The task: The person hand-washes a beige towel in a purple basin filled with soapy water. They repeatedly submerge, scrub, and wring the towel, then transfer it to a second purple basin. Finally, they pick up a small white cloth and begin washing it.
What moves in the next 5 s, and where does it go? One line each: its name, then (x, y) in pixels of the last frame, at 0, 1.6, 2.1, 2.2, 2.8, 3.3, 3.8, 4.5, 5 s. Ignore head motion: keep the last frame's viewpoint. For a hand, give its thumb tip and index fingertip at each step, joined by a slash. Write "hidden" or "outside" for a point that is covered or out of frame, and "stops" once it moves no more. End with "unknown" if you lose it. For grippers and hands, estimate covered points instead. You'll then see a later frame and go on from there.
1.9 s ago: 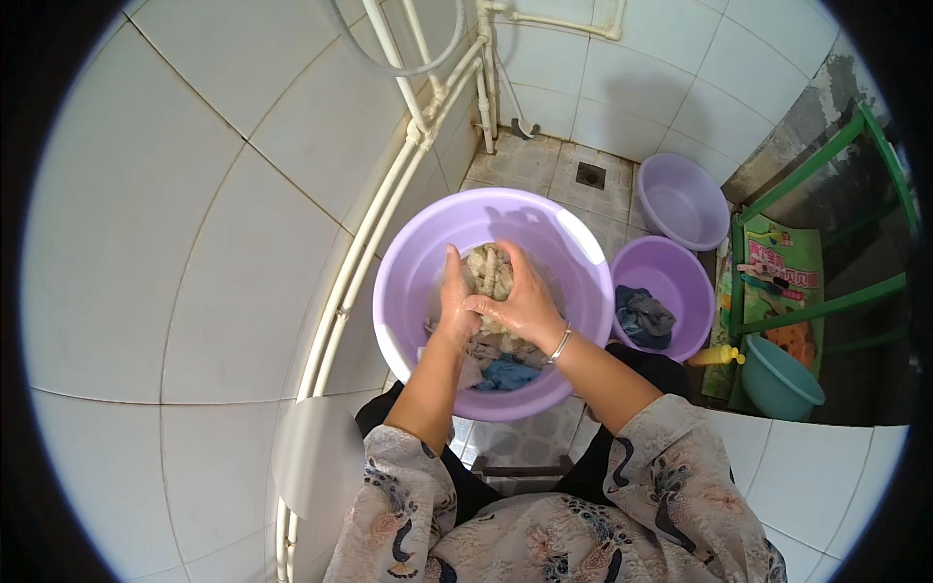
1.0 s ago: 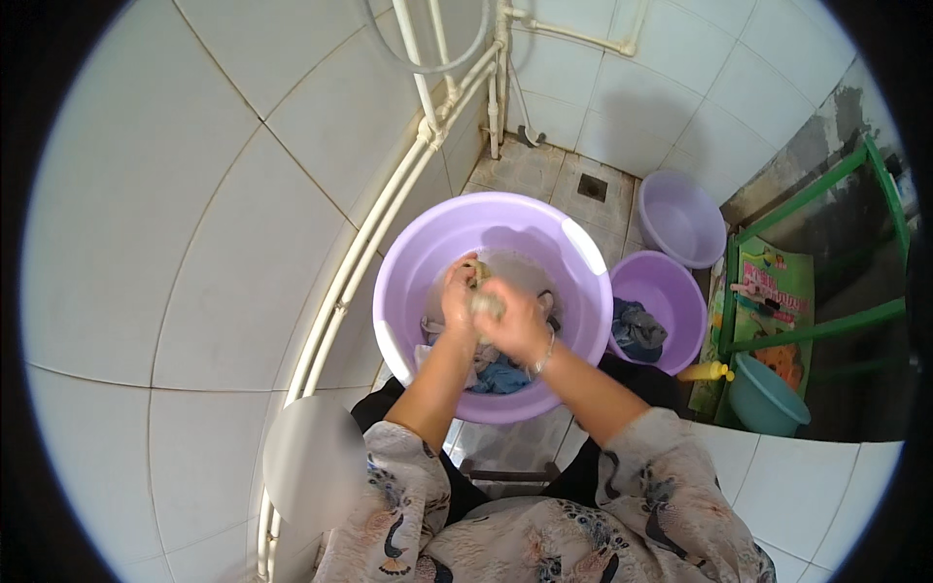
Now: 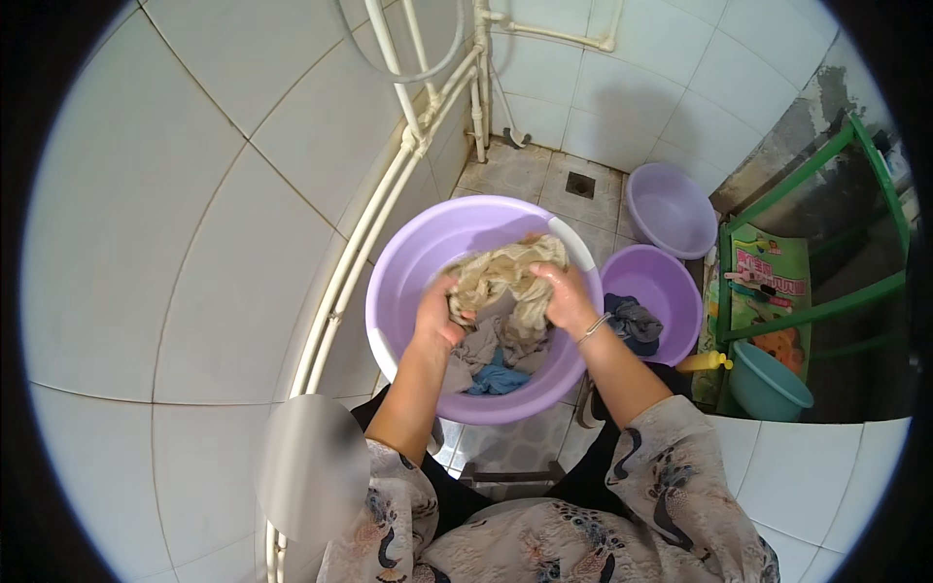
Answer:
beige checkered towel: (507, 277) (516, 279) (487, 270) (481, 293) (507, 310) (490, 282) (471, 285) (508, 287) (524, 317)
left hand: (448, 271)/(461, 268) (452, 280)/(470, 278) (409, 260)/(447, 253) (437, 265)/(455, 265) (468, 275)/(486, 275) (434, 273)/(430, 257) (432, 266)/(458, 272) (464, 267)/(481, 261) (480, 275)/(501, 286)
right hand: (527, 277)/(521, 259) (554, 257)/(550, 237) (534, 277)/(531, 232) (506, 297)/(497, 255) (499, 266)/(512, 274) (514, 278)/(519, 259) (475, 289)/(480, 278) (549, 230)/(532, 244) (497, 272)/(509, 276)

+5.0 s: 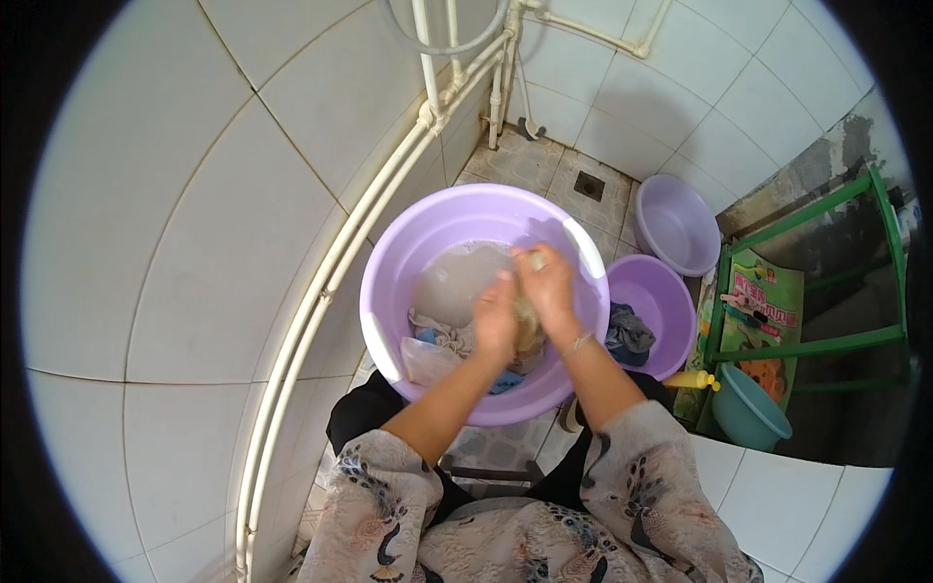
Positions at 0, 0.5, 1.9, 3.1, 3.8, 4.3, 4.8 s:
beige checkered towel: (526, 318) (504, 297) (456, 273) (476, 322) (473, 301) (509, 327) (453, 293)
left hand: (486, 269)/(505, 282) (463, 251)/(479, 259) (379, 225)/(420, 225) (458, 273)/(470, 277) (430, 239)/(442, 262) (488, 321)/(496, 289) (398, 249)/(430, 241)
right hand: (505, 268)/(516, 273) (549, 238)/(530, 255) (487, 304)/(486, 269) (470, 294)/(476, 296) (490, 278)/(492, 281) (495, 301)/(491, 296) (497, 316)/(497, 298)

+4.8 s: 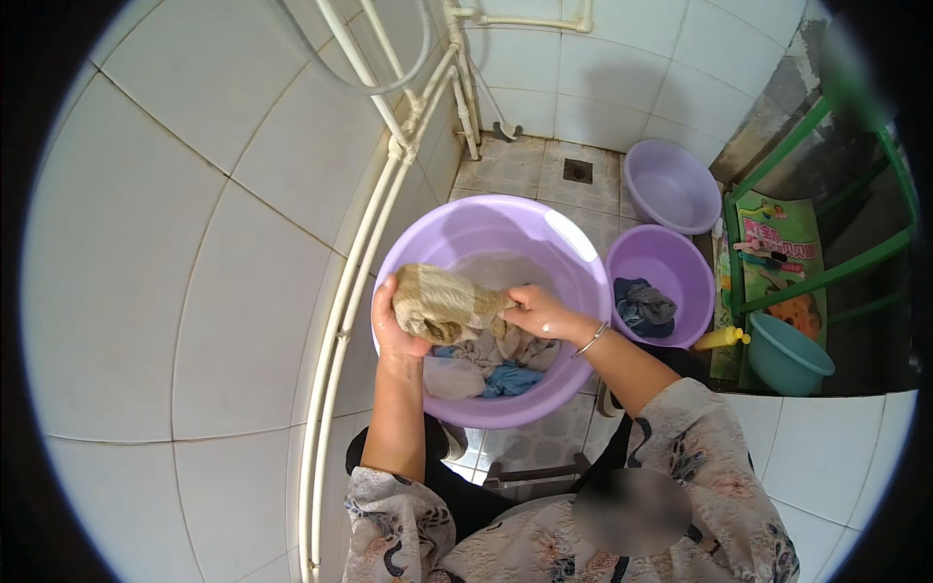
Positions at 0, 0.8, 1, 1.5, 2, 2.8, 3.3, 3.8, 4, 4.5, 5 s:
beige checkered towel: (452, 308) (533, 293) (495, 308) (475, 306) (515, 330) (503, 345) (488, 315) (516, 291) (478, 291) (469, 303) (481, 286)
left hand: (388, 280)/(417, 266) (481, 314)/(482, 302) (434, 283)/(449, 282) (461, 281)/(484, 295) (483, 281)/(509, 285) (463, 275)/(485, 285) (453, 259)/(479, 265) (471, 308)/(475, 303) (444, 276)/(447, 266) (463, 278)/(476, 273) (447, 266)/(452, 259)
right hand: (502, 320)/(499, 303) (568, 224)/(539, 232) (526, 283)/(517, 280) (475, 305)/(483, 295) (503, 253)/(510, 256) (468, 279)/(483, 286) (492, 299)/(495, 289) (551, 260)/(538, 240) (515, 288)/(505, 259) (465, 303)/(477, 297) (495, 267)/(492, 255)

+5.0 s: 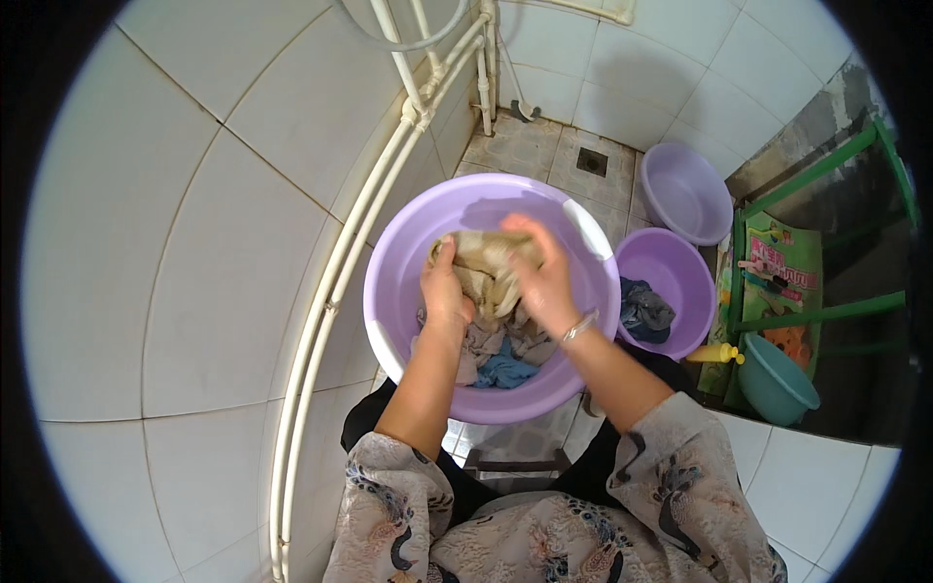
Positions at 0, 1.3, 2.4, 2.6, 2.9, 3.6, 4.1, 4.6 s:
beige checkered towel: (490, 271) (526, 319) (492, 296) (491, 284) (507, 297) (462, 299) (510, 316) (482, 254)
left hand: (455, 244)/(461, 238) (497, 261)/(513, 273) (451, 254)/(455, 251) (449, 258)/(449, 248) (493, 309)/(502, 270) (454, 265)/(469, 263) (471, 259)/(494, 266) (445, 233)/(444, 230)
right hand: (510, 254)/(508, 240) (503, 259)/(510, 269) (539, 292)/(545, 288) (536, 269)/(530, 265) (501, 286)/(493, 275) (468, 308)/(476, 305) (510, 254)/(522, 264) (533, 240)/(532, 236)

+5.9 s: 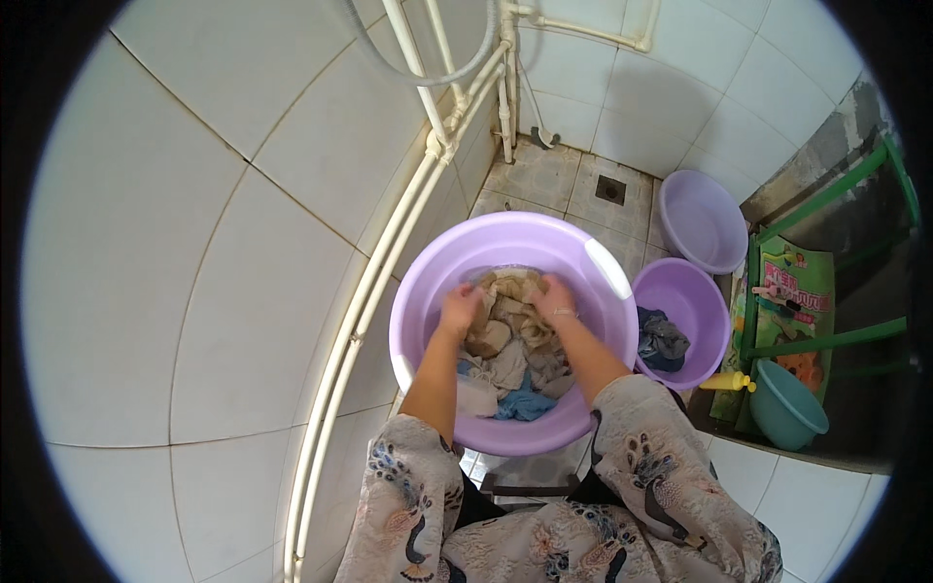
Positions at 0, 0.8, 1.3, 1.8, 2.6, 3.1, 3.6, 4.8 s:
beige checkered towel: (507, 306) (523, 322) (499, 301) (482, 316) (502, 308) (511, 308) (510, 304) (527, 288)
left hand: (481, 290)/(477, 291) (509, 284)/(518, 290) (476, 292)/(470, 279) (477, 276)/(493, 273) (479, 293)/(477, 287) (502, 273)/(519, 282) (440, 268)/(465, 267) (475, 290)/(483, 286)
right hand: (533, 288)/(537, 284) (510, 294)/(521, 301) (518, 299)/(528, 279) (475, 323)/(474, 314) (519, 295)/(512, 282) (503, 302)/(520, 291) (558, 272)/(565, 260) (552, 260)/(556, 240)

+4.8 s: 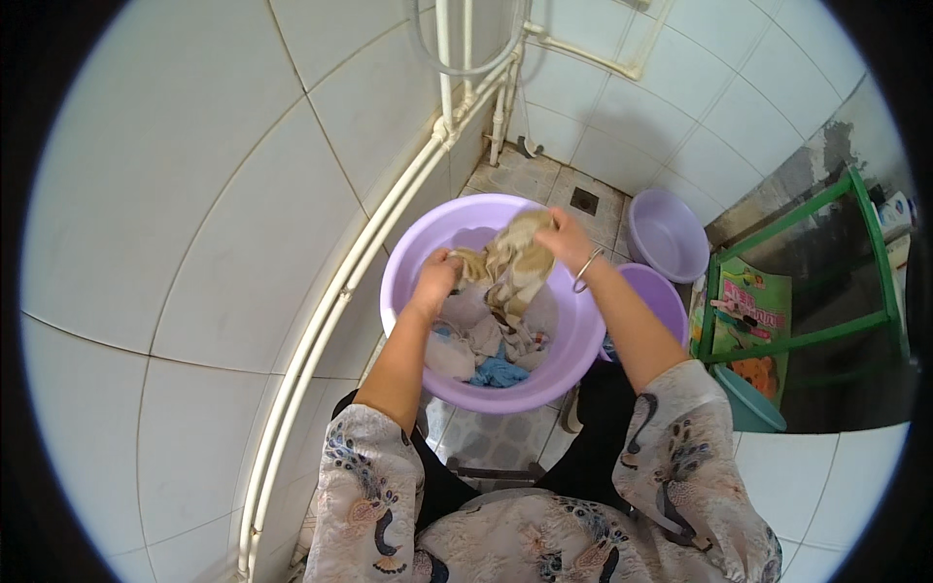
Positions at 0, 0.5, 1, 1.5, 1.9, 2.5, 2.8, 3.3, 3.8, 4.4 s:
beige checkered towel: (512, 262) (496, 281) (517, 255) (503, 273) (490, 281) (500, 273) (522, 257) (520, 234) (501, 276) (477, 280)
left hand: (463, 260)/(470, 259) (454, 258)/(448, 264) (458, 235)/(491, 239) (492, 242)/(512, 248) (456, 266)/(455, 269) (442, 246)/(446, 243) (474, 254)/(477, 239) (480, 256)/(502, 262) (475, 307)/(462, 269) (456, 273)/(448, 264)
right hand: (539, 236)/(542, 222) (510, 268)/(516, 259) (539, 236)/(536, 210) (499, 268)/(512, 255) (529, 269)/(542, 269) (527, 261)/(528, 239) (545, 226)/(541, 199) (566, 167)/(574, 156) (537, 270)/(547, 250) (511, 269)/(520, 260)

